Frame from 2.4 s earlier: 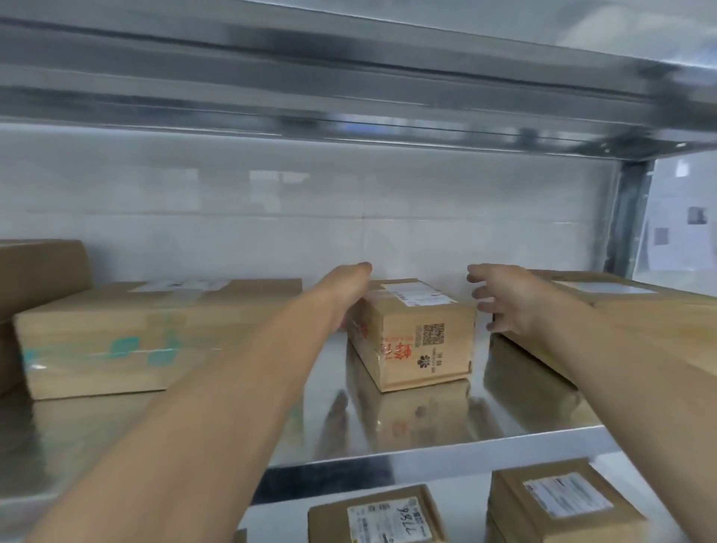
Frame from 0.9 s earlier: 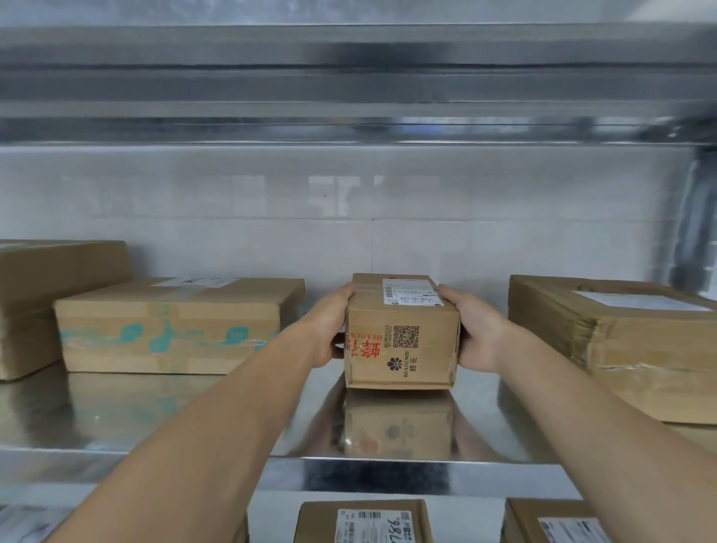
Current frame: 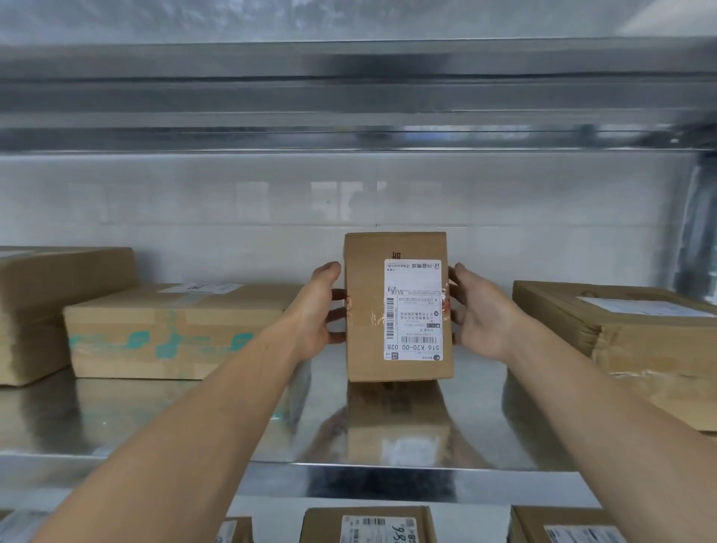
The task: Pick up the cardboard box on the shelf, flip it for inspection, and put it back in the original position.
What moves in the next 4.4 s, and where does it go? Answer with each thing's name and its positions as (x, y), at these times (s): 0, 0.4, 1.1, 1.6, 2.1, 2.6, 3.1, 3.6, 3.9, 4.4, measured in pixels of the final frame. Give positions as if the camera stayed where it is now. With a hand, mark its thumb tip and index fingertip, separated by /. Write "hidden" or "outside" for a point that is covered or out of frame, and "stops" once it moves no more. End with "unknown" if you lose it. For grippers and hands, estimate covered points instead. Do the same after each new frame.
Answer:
left hand: (337, 268)/(349, 272) (345, 260)/(358, 281) (351, 262)/(367, 278) (347, 251)/(365, 268) (352, 247)/(360, 261) (335, 287)/(347, 303) (324, 254)/(334, 274) (341, 280)/(346, 288) (342, 281)/(350, 287) (345, 267)/(346, 297)
right hand: (454, 267)/(429, 275) (452, 258)/(428, 275) (451, 259)/(423, 286) (458, 249)/(424, 277) (452, 256)/(436, 278) (470, 273)/(439, 272) (465, 303)/(447, 308) (478, 273)/(439, 295) (464, 273)/(442, 293) (452, 288)/(443, 296)

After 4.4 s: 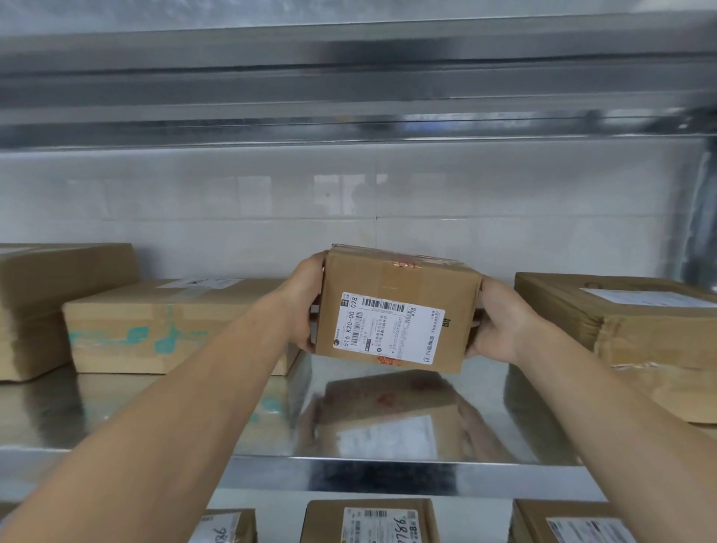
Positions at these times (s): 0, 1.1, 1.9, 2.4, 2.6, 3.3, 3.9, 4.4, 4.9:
small cardboard box with red Chinese print and QR code: (398, 308) (398, 292) (397, 295) (395, 290) (396, 286) (396, 306) (394, 316) (389, 317) (389, 298)
left hand: (343, 260)/(344, 290) (334, 251)/(352, 261) (346, 246)/(359, 270) (346, 242)/(352, 271) (348, 251)/(358, 274) (338, 256)/(339, 288) (343, 274)/(348, 293) (342, 278)/(344, 299) (330, 261)/(346, 279)
right hand: (452, 280)/(443, 288) (459, 315)/(435, 310) (440, 295)/(414, 301) (436, 293)/(424, 318) (444, 305)/(430, 306) (445, 286)/(420, 288) (440, 274)/(431, 301) (433, 280)/(422, 292) (441, 275)/(426, 275)

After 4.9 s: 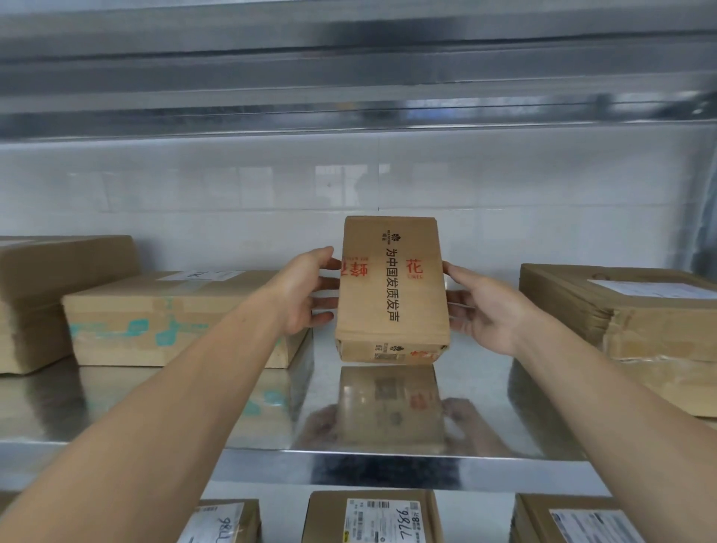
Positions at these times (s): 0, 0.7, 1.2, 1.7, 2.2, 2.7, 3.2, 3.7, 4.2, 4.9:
small cardboard box with red Chinese print and QR code: (392, 290) (394, 291) (392, 295) (393, 277) (392, 268) (396, 309) (410, 339) (412, 340) (415, 344) (417, 286)
left hand: (331, 253)/(348, 271) (338, 237)/(352, 263) (341, 238)/(353, 266) (339, 240)/(352, 252) (327, 238)/(344, 258) (334, 247)/(341, 285) (375, 288)/(374, 309) (384, 300)/(379, 317) (380, 304)/(375, 319) (385, 281)/(371, 268)
right hand: (445, 267)/(430, 266) (452, 255)/(436, 271) (443, 254)/(434, 269) (447, 245)/(431, 259) (455, 245)/(446, 271) (449, 253)/(453, 284) (445, 299)/(444, 309) (413, 298)/(417, 317) (415, 306)/(418, 321) (461, 222)/(452, 252)

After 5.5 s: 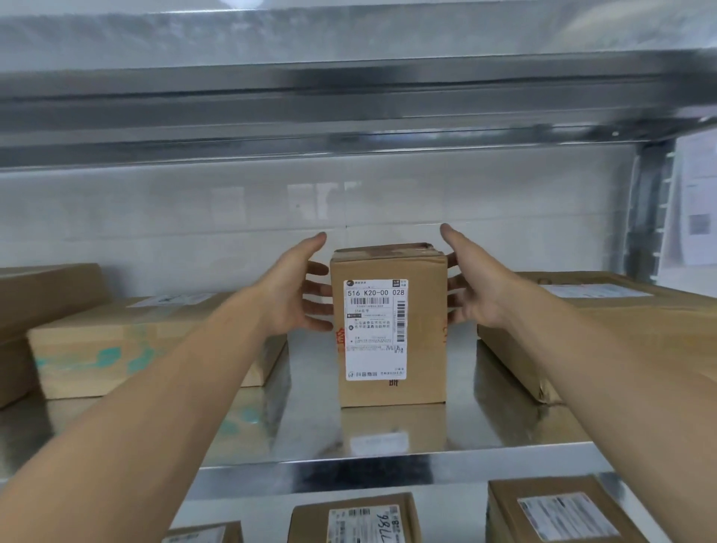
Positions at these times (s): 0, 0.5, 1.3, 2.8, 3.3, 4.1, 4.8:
small cardboard box with red Chinese print and QR code: (390, 326) (388, 331) (389, 332) (380, 339) (381, 341) (384, 340) (377, 315)
left hand: (328, 240)/(338, 277) (357, 263)/(353, 279) (358, 265)/(350, 283) (339, 293)/(333, 307) (335, 302)/(333, 311) (333, 287)/(323, 313) (333, 261)/(327, 275)
right hand: (440, 230)/(426, 270) (398, 263)/(409, 284) (399, 267)/(403, 280) (427, 268)/(428, 313) (412, 297)/(419, 319) (415, 293)/(420, 315) (425, 289)/(423, 305)

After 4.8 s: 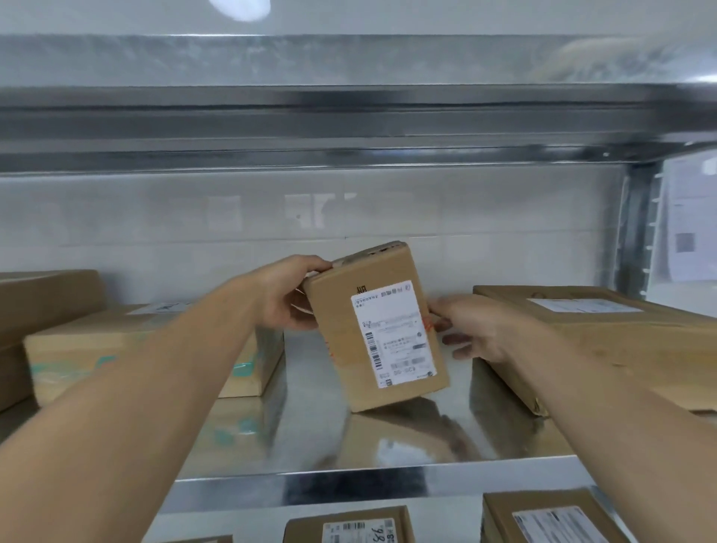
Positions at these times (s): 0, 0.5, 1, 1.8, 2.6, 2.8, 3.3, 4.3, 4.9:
small cardboard box with red Chinese print and QR code: (376, 327) (372, 337) (380, 341) (369, 317) (378, 371) (377, 372) (380, 375) (373, 334) (376, 337)
left hand: (334, 273)/(328, 286) (345, 269)/(336, 287) (358, 282)/(350, 293) (341, 261)/(340, 280) (362, 319)/(349, 338) (361, 326)/(354, 343) (359, 333)/(351, 346) (324, 229)/(326, 280) (351, 274)/(348, 284)
right hand: (424, 302)/(421, 318) (390, 251)/(411, 296) (395, 284)/(400, 306) (391, 253)/(393, 288) (379, 320)/(397, 337) (386, 326)/(394, 342) (386, 331)/(393, 346) (409, 234)/(410, 280) (381, 272)/(392, 288)

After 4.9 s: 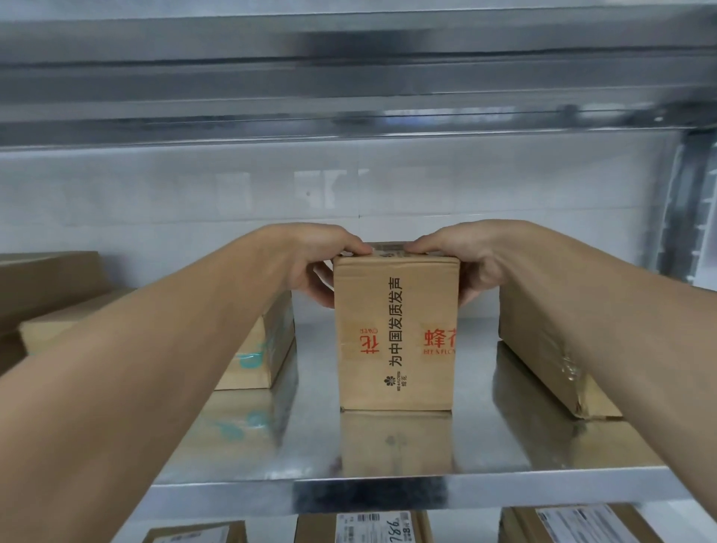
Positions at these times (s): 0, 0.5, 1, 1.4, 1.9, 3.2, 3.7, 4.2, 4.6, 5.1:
small cardboard box with red Chinese print and QR code: (397, 328) (396, 327) (390, 337) (394, 353) (392, 348) (385, 341) stops
left hand: (368, 257)/(364, 268) (366, 254)/(363, 268) (334, 254)/(333, 294) (340, 291)/(353, 311) (346, 308)/(368, 314) (340, 282)/(341, 287) (377, 242)/(380, 237) (506, 233)/(490, 237) (567, 258)/(543, 264) (562, 283)/(558, 292)
right hand: (402, 254)/(413, 272) (401, 251)/(407, 268) (430, 244)/(435, 281) (424, 281)/(424, 304) (425, 296)/(404, 309) (428, 282)/(403, 304) (481, 253)/(478, 272) (643, 209)/(613, 234) outside outside

